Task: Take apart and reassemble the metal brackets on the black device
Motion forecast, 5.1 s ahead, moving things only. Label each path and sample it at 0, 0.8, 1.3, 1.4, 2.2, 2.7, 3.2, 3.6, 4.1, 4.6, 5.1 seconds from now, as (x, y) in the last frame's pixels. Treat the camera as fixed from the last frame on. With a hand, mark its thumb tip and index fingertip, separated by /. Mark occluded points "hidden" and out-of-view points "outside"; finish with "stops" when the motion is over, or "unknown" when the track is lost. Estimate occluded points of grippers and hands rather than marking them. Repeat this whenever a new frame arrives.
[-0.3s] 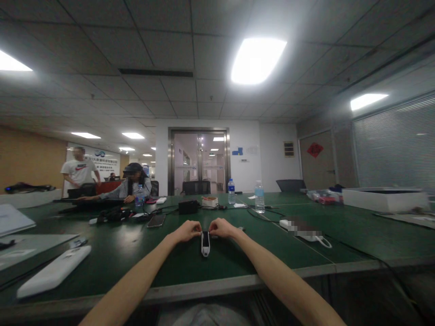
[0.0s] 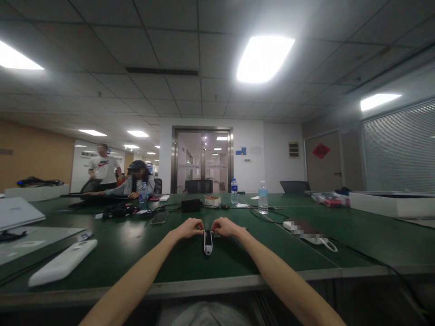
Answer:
small metal bracket: hidden hidden (236, 227) (236, 227) (226, 216) (204, 224) (197, 229) (197, 234) stops
left hand: (203, 234)/(203, 231) (199, 233)/(199, 232) (192, 232)/(194, 233) (193, 233)/(194, 233) (199, 225)/(196, 226) (204, 222)/(203, 222) (195, 225)/(197, 227) (198, 228)/(199, 229) (198, 229)/(199, 229) (200, 227)/(203, 227) (190, 235)/(195, 235)
right hand: (217, 231)/(212, 232) (223, 226)/(219, 225) (238, 231)/(236, 224) (237, 231)/(236, 224) (229, 214)/(223, 209) (207, 221)/(205, 216) (218, 231)/(216, 231) stops

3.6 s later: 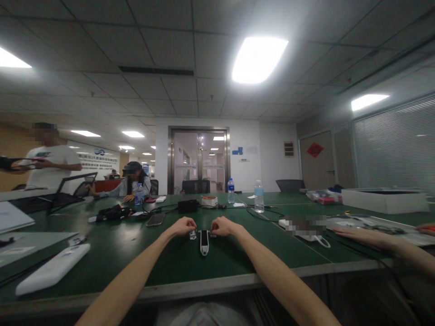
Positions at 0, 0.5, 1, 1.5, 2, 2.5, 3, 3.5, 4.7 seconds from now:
left hand: (194, 229)/(195, 230) (194, 230)/(196, 230) (196, 228)/(199, 228) (186, 236)/(191, 236) (188, 236)/(190, 235) (195, 232)/(195, 232) stops

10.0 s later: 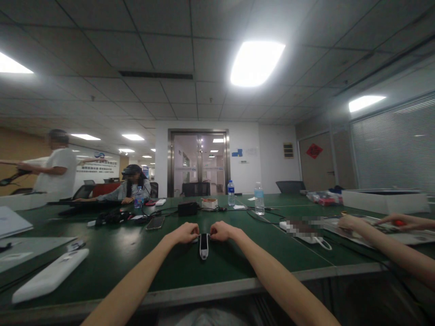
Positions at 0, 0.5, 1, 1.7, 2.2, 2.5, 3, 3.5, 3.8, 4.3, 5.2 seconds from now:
right hand: (213, 239)/(211, 237) (213, 239)/(211, 237) (217, 229)/(214, 230) (222, 236)/(217, 236) (215, 237)/(211, 236) (214, 238)/(211, 236) stops

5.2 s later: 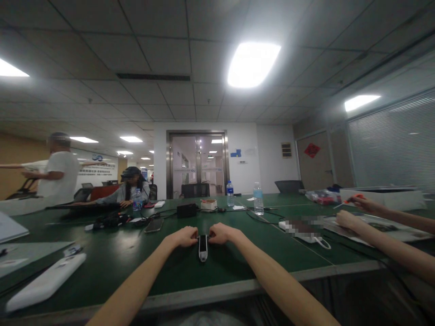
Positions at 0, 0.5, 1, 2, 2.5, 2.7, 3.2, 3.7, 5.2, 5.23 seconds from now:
black device with silver frame: (203, 247) (203, 247) (203, 247) (202, 247) (210, 245) (210, 235) (233, 221) (239, 221) (249, 215) (249, 215)
small metal bracket: hidden hidden hidden (195, 242) (194, 242) (202, 240) (224, 223) (228, 223) stops
left hand: (196, 241)/(196, 239) (195, 242)/(196, 240) (194, 241)/(196, 239) (195, 238)/(198, 237) (190, 236)/(196, 234) (189, 235)/(194, 233) (189, 236)/(193, 235) (189, 237)/(193, 236) (193, 236)/(195, 235) (193, 236)/(194, 235)
right hand: (211, 242)/(211, 241) (210, 242)/(211, 241) (212, 241)/(211, 240) (212, 237)/(210, 237) (203, 246)/(202, 237) (213, 236)/(212, 231) (239, 224)/(236, 221) (242, 223)/(242, 220) (252, 217)/(254, 216) (252, 217)/(254, 216)

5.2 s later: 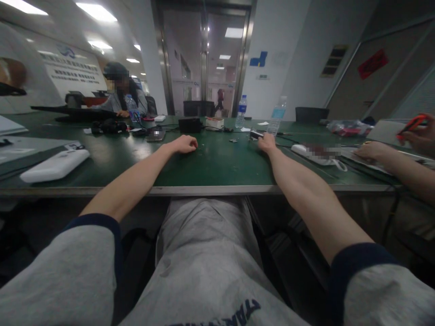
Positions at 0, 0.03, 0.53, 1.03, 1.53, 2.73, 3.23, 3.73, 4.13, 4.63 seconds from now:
black device with silver frame: (256, 135) (257, 134) (252, 138) (247, 137) (241, 137) (220, 152) stops
left hand: (194, 148)/(195, 147) (194, 148)/(195, 148) (193, 149)/(195, 148) (191, 149)/(195, 149) (189, 150)/(193, 150) (209, 147)/(208, 142) (206, 148)/(209, 143) (202, 153)/(209, 145) (202, 153)/(208, 147) (200, 146)/(201, 148)

